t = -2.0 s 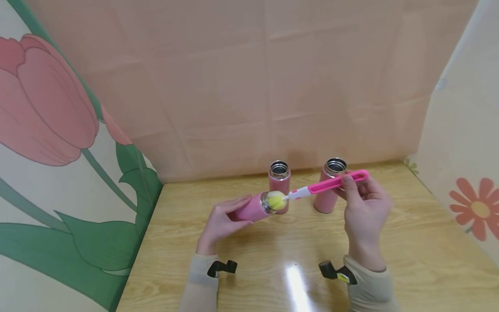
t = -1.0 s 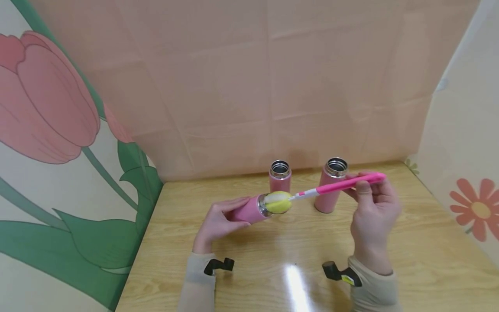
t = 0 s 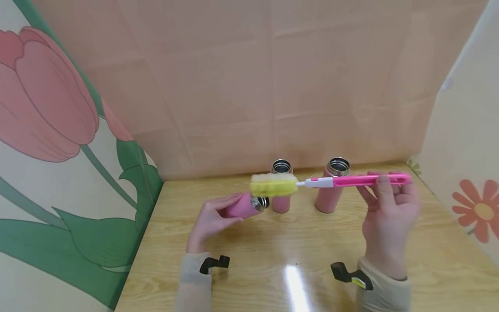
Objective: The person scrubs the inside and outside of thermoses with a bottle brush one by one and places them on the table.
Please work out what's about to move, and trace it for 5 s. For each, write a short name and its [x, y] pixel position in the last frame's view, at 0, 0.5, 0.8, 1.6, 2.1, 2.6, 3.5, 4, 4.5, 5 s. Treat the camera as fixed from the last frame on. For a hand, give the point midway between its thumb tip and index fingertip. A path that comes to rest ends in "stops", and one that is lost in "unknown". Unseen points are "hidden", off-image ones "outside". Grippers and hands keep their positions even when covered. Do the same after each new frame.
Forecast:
pink thermos: [244, 207] [243, 209] [246, 210] [246, 207] [245, 204] [241, 200] [237, 196] stops
bottle brush with pink handle and yellow sponge: [331, 182] [319, 187] [318, 184] [318, 180] [321, 179] [320, 182] [314, 186] [315, 191] [317, 195] [319, 195]
left hand: [251, 209] [254, 210] [255, 211] [254, 210] [251, 207] [248, 204] stops
right hand: [394, 173] [374, 171] [372, 171] [371, 173] [374, 173] [370, 174] [360, 182] [363, 183] [368, 182] [371, 181]

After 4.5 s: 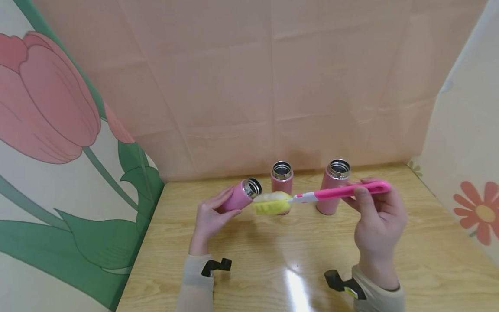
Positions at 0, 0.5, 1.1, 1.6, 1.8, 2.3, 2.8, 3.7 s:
pink thermos: [239, 198] [238, 198] [238, 199] [244, 204] [245, 203] [248, 208] [250, 207] [251, 207]
bottle brush with pink handle and yellow sponge: [317, 196] [319, 196] [319, 193] [316, 185] [319, 181] [319, 171] [313, 175] [310, 178]
left hand: [246, 201] [246, 202] [248, 206] [251, 207] [251, 207] [254, 197] [254, 192] [254, 191]
right hand: [368, 184] [371, 183] [374, 180] [374, 179] [378, 178] [379, 173] [369, 171] [366, 171]

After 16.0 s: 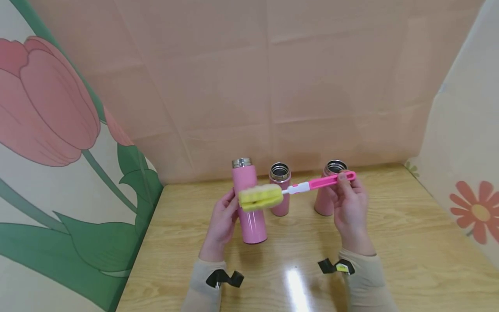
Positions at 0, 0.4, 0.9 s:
bottle brush with pink handle and yellow sponge: [299, 187] [295, 204] [294, 212]
right hand: [348, 172] [338, 175] [333, 178]

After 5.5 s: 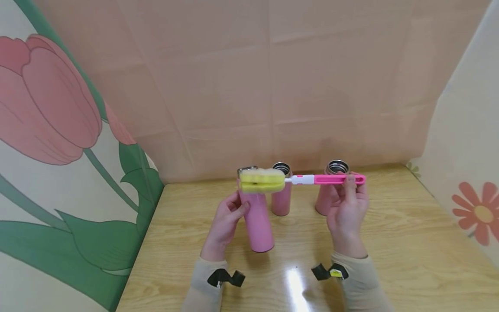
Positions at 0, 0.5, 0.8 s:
bottle brush with pink handle and yellow sponge: [303, 179] [302, 180] [297, 189]
left hand: [262, 197] [259, 197] [252, 193]
right hand: [359, 174] [356, 173] [347, 172]

